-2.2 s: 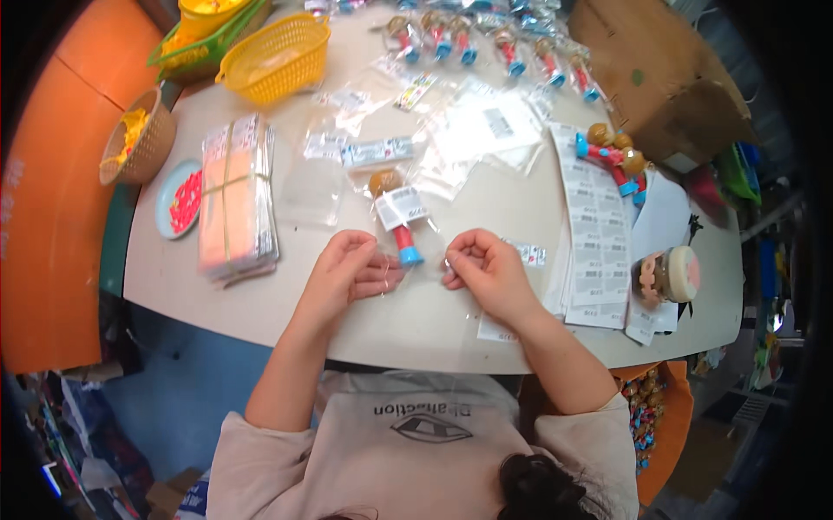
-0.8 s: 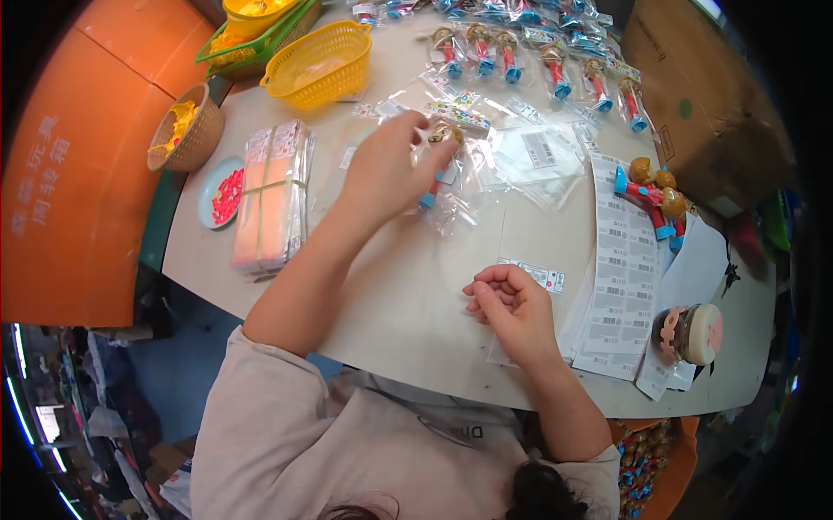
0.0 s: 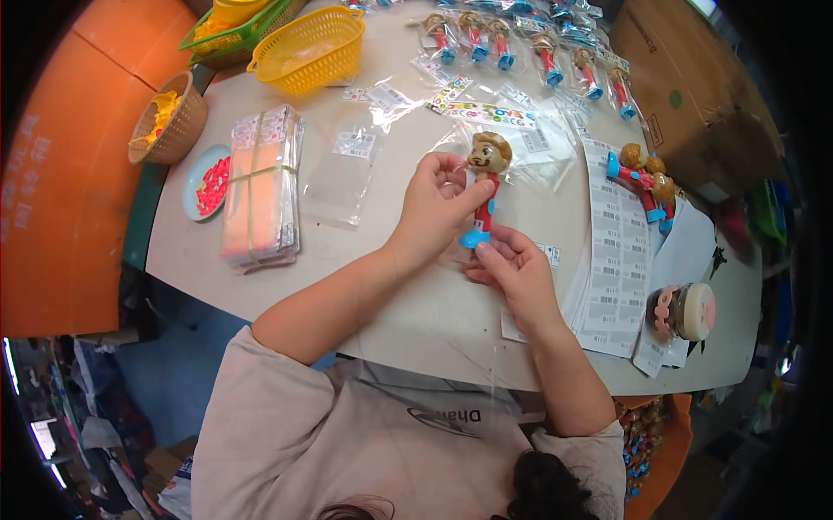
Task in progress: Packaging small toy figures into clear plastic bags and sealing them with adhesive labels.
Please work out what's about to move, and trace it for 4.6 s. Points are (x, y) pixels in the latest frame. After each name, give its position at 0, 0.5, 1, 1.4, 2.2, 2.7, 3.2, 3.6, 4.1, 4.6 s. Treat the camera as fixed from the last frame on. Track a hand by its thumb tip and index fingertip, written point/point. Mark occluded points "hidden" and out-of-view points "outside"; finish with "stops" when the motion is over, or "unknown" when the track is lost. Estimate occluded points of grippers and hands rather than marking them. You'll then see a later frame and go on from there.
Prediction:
bagged red and blue toy figure: (484, 190) (482, 202) (458, 202) (467, 204) (451, 200) (454, 198) stops
left hand: (489, 181)/(465, 165) (479, 173)/(470, 164) (472, 174)/(476, 156) (461, 158)/(473, 148) (418, 138)/(448, 147) (419, 131)/(449, 140) (450, 146)/(467, 138) (455, 152)/(468, 141) (433, 146)/(484, 137) (414, 141)/(484, 139)
right hand: (485, 242)/(479, 226) (492, 246)/(486, 232) (480, 259)/(480, 228) (482, 254)/(490, 229) (474, 261)/(498, 217) (480, 260)/(496, 227) (485, 256)/(500, 228) (485, 251)/(505, 225) (490, 251)/(496, 228) (477, 260)/(514, 209)

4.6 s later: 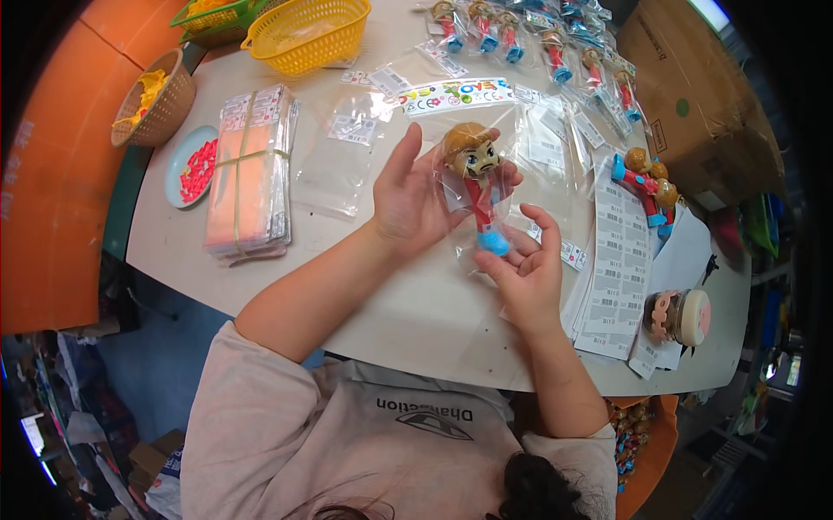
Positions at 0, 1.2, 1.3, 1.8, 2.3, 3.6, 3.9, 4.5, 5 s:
bagged red and blue toy figure: (478, 190) (459, 179) (463, 182) (480, 190) (434, 65) (397, 15) stops
clear plastic bag with barcode label: (539, 289) (539, 289) (539, 289) (539, 289) (539, 289) (539, 289) (539, 289) (500, 260) (492, 262)
left hand: (424, 128)/(497, 132) (457, 148)/(478, 129) (462, 152)/(485, 135) (485, 188)/(482, 183) (430, 65)/(434, 67) (661, 282)/(673, 196) outside/(704, 472) (491, 331)/(496, 276) (492, 329)/(493, 276)
right hand: (480, 258)/(519, 206) (513, 233)/(493, 227) (508, 235)/(485, 228) (499, 240)/(483, 234) (502, 244)/(484, 233) (477, 268)/(471, 257) (476, 259)/(470, 250) (616, 271)/(601, 255) (525, 328)/(524, 324)

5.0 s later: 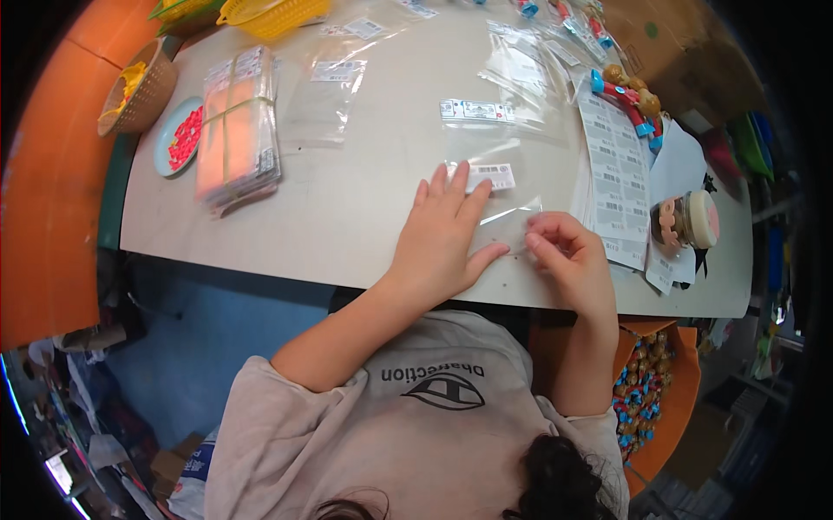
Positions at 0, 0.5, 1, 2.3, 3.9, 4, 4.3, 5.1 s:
clear plastic bag with barcode label: (484, 177) (475, 169) (462, 168) (421, 184) (452, 141) (448, 142) (460, 144) (485, 159)
red and blue toy figure with brown hair: (625, 94) (625, 94) (625, 94) (548, 231) (537, 217) (534, 216) (513, 206) (489, 167)
left hand: (496, 246)/(487, 187) (495, 244)/(505, 216) (485, 224)/(489, 218) (493, 210)/(490, 202) (511, 198)/(505, 192) (510, 198)/(504, 193) (516, 211)/(512, 206) (516, 232)/(524, 201)
right hand: (530, 240)/(528, 237) (524, 221)/(530, 210) (616, 96)/(611, 120) (563, 261)/(568, 232) (547, 243)/(560, 220) (544, 245)/(557, 220) (540, 252)/(557, 215) (532, 226)/(536, 212)

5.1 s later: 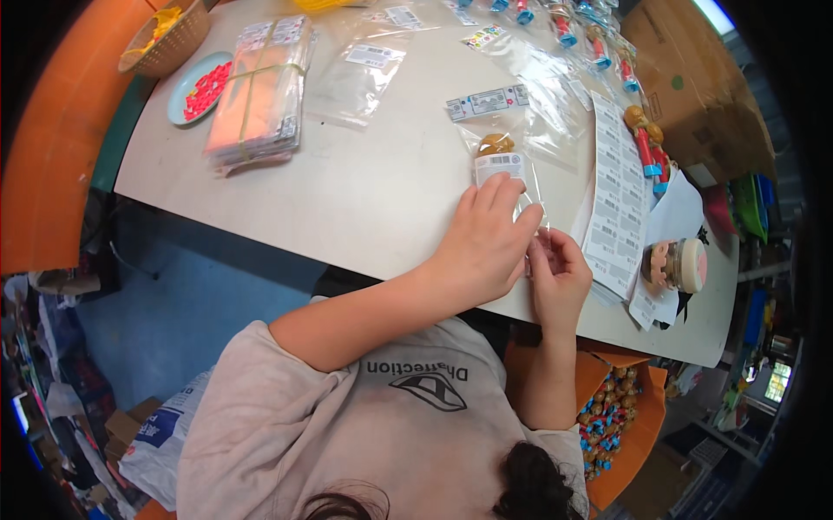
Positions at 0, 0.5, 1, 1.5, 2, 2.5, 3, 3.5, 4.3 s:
clear plastic bag with barcode label: (501, 172) (519, 169) (506, 164) (508, 157) (505, 159) (502, 158) stops
red and blue toy figure with brown hair: (505, 179) (515, 175) (503, 164) (503, 160) (499, 162) (497, 160) stops
left hand: (519, 245)/(533, 217) (525, 236)/(524, 231) (515, 261)/(524, 245) (527, 256)/(529, 243) (519, 255)/(519, 250) (510, 262)/(508, 256) (502, 258)/(510, 242) (494, 253)/(492, 245) (493, 255)/(504, 241)
right hand: (533, 243)/(538, 231) (532, 249)/(532, 239) (548, 248)/(526, 241) (553, 244)/(529, 232) (553, 245)/(531, 234) (544, 244)/(531, 244) (527, 240)/(512, 240) (515, 237)/(503, 236) (518, 238)/(507, 240)

